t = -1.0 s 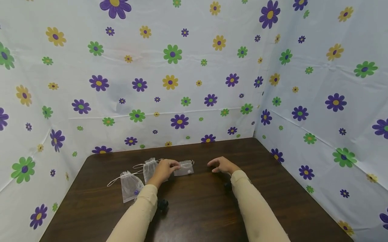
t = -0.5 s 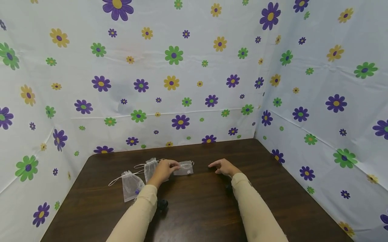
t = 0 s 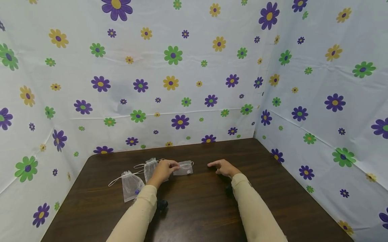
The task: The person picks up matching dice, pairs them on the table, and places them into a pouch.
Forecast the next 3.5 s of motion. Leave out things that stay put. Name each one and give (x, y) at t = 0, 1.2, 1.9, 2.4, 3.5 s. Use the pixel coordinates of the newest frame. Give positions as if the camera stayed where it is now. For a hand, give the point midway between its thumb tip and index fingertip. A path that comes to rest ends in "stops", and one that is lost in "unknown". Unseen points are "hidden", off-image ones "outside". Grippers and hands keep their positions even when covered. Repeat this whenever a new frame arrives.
right hand: (213, 172) (194, 159) (180, 156) (178, 156) (187, 169)

